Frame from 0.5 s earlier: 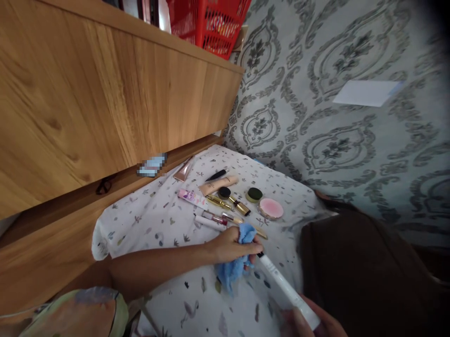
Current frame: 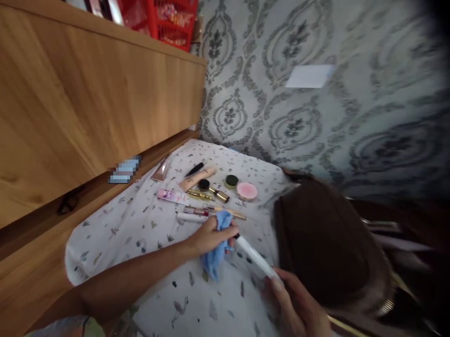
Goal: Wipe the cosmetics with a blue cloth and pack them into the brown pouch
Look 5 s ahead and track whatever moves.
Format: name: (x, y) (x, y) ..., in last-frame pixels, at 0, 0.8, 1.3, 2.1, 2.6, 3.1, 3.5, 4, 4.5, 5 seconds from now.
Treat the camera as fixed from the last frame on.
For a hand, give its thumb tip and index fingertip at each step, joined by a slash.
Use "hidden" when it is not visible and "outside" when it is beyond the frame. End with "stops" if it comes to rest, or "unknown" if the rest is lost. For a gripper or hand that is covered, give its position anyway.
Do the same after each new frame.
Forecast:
blue cloth: (217, 245) (224, 249) (229, 263) (328, 290) (326, 297) (326, 300) (320, 298) (323, 300) (319, 298) (318, 298)
white tube with black cap: (257, 258) (265, 264) (275, 271) outside outside (400, 221) (378, 219) (379, 210) hidden hidden
left hand: (246, 228)/(236, 232) (253, 233)/(239, 232) (260, 249)/(246, 245) (373, 298)/(366, 268) (356, 306)/(364, 269) (349, 301)/(362, 268) (347, 302)/(349, 261) (346, 302)/(351, 263) (344, 301)/(349, 262) (341, 300)/(345, 261)
right hand: (270, 276)/(264, 273) (285, 277)/(269, 277) (305, 292)/(282, 273) outside outside (420, 216)/(404, 216) (407, 222)/(393, 222) (397, 220)/(385, 219) (371, 218)/(365, 220) (370, 223)/(364, 222)

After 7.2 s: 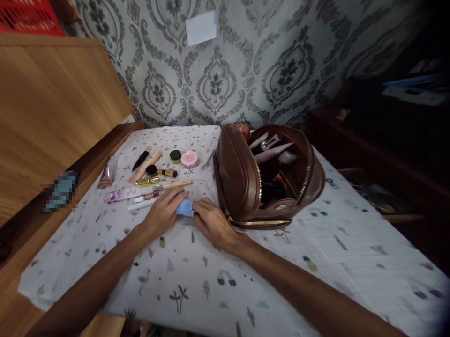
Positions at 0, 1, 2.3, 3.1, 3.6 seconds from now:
blue cloth: (185, 208) (183, 231) (165, 198) (183, 216) (193, 218)
slim beige tube: (177, 184) (177, 184) (177, 191) (176, 185) (188, 185)
left hand: (177, 205)/(191, 194) (188, 223)/(193, 218) (159, 198)/(167, 190) (190, 208)/(190, 195) (181, 218)/(193, 200)
right hand: (194, 214)/(190, 218) (190, 217)/(184, 205) (194, 215)/(186, 204) (191, 213)/(188, 200) (198, 220)/(193, 206)

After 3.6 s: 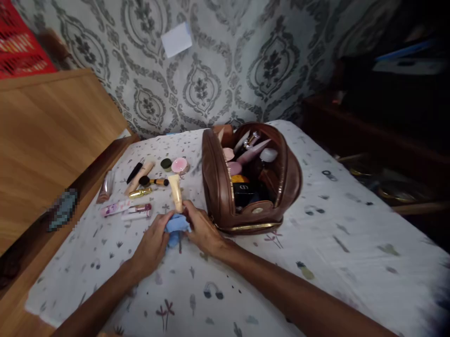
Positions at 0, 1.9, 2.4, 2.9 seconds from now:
blue cloth: (176, 227) hidden (131, 178) (128, 182)
slim beige tube: (176, 193) (161, 207) stops

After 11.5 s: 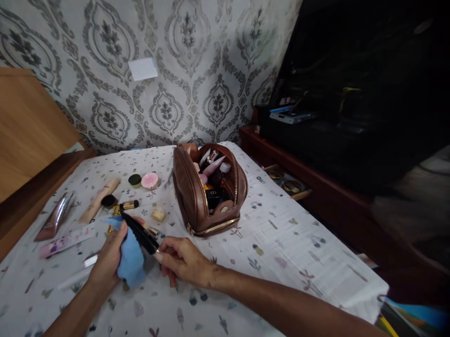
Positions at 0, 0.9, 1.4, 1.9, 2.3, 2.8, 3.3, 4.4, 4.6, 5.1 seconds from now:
blue cloth: (131, 256) (140, 272) (155, 269) (179, 223) (193, 212) (192, 213) stops
black tube with silver cap: (141, 234) (159, 227) (190, 241) (275, 212) (287, 200) (236, 161) (205, 157) hidden hidden hidden
left hand: (132, 220)/(140, 221) (150, 242)/(151, 261) (172, 258)/(178, 242) (188, 205)/(196, 196) (179, 205)/(205, 192) (174, 210)/(203, 191) (176, 210)/(202, 191) stops
right hand: (150, 257)/(161, 260) (154, 246)/(160, 243) (192, 252)/(194, 225) (293, 219)/(299, 201) (295, 206)/(308, 190) (236, 166)/(238, 156) (204, 163)/(202, 156) (194, 175)/(187, 171) (194, 176)/(187, 172) unknown

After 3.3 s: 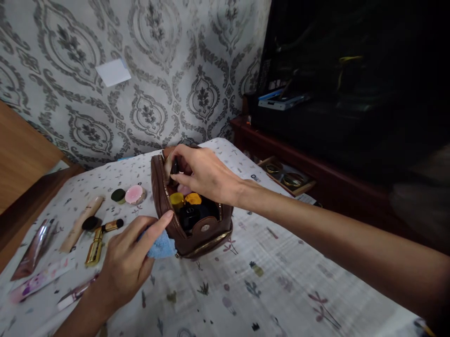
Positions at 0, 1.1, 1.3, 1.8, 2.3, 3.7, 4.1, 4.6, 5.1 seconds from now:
blue cloth: (160, 245) (162, 245) (162, 245) (162, 245) (147, 261) (30, 277) (26, 282) (31, 284) (67, 285)
shiny rose-gold tube: (34, 250) (34, 250) (34, 250) (34, 250) (34, 250) (38, 238) (37, 237) (57, 231) (91, 231)
left hand: (144, 240)/(172, 213) (148, 238)/(173, 212) (148, 237)/(174, 212) (147, 238)/(173, 212) (133, 264)/(152, 234) (46, 251)/(34, 254) (44, 253)/(30, 254) (51, 250)/(51, 242) (84, 254)/(86, 243)
right hand: (174, 175)/(170, 167) (172, 187)/(165, 183) (173, 189)/(165, 184) unknown

